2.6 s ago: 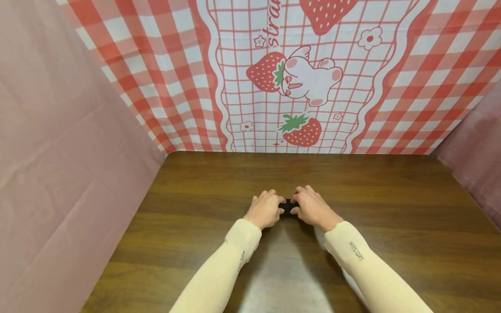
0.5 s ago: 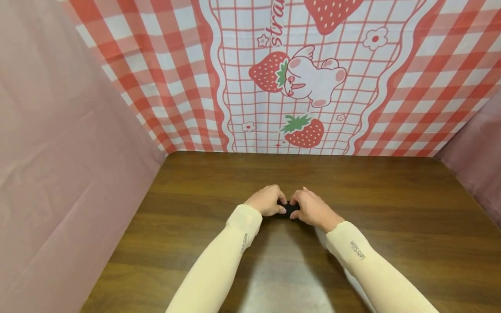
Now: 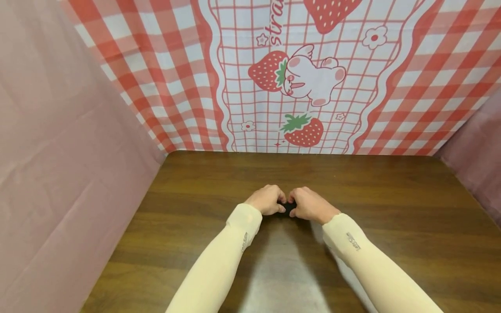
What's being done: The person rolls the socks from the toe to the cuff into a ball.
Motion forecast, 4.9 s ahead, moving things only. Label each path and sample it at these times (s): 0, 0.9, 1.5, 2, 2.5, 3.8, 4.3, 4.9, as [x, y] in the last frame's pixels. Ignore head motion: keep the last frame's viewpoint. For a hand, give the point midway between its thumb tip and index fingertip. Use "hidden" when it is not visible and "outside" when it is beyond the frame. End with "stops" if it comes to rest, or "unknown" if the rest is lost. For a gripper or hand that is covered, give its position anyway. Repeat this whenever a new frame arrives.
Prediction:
black rolled socks: [288, 209] [285, 207] [284, 207] [285, 208] [285, 207] [293, 202] [296, 193] [292, 196]
left hand: [289, 208] [289, 206] [288, 206] [287, 207] [288, 207] [291, 197] [291, 189] [290, 185]
right hand: [294, 210] [293, 212] [292, 211] [292, 212] [292, 211] [298, 206] [299, 194] [297, 195]

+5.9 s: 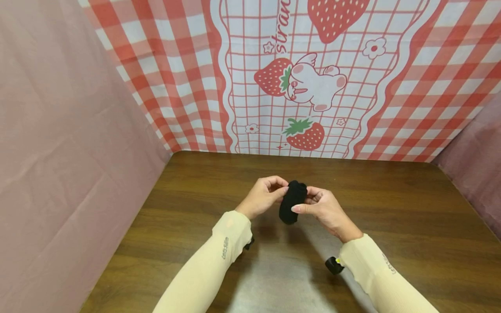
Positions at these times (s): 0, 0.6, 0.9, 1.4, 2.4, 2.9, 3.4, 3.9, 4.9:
black rolled socks: [293, 202] [294, 204] [294, 208] [294, 213] [292, 212] [296, 198] [296, 198] [297, 197] [299, 203]
left hand: [294, 188] [293, 188] [294, 190] [296, 189] [305, 192] [304, 192] [301, 192] [299, 191] [294, 196]
right hand: [298, 201] [299, 199] [302, 203] [300, 212] [295, 202] [301, 190] [300, 188] [303, 187] [306, 193]

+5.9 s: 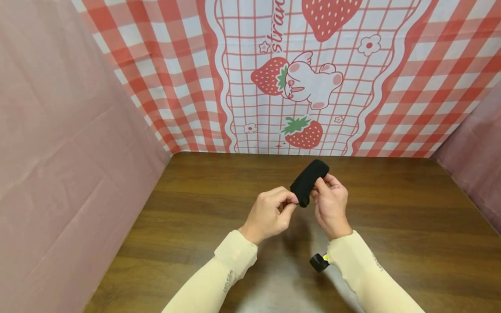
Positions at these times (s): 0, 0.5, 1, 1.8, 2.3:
black rolled socks: [309, 182] [301, 184] [293, 195] [296, 208] [295, 211]
right hand: [317, 172] [310, 176] [301, 188] [301, 203] [302, 204]

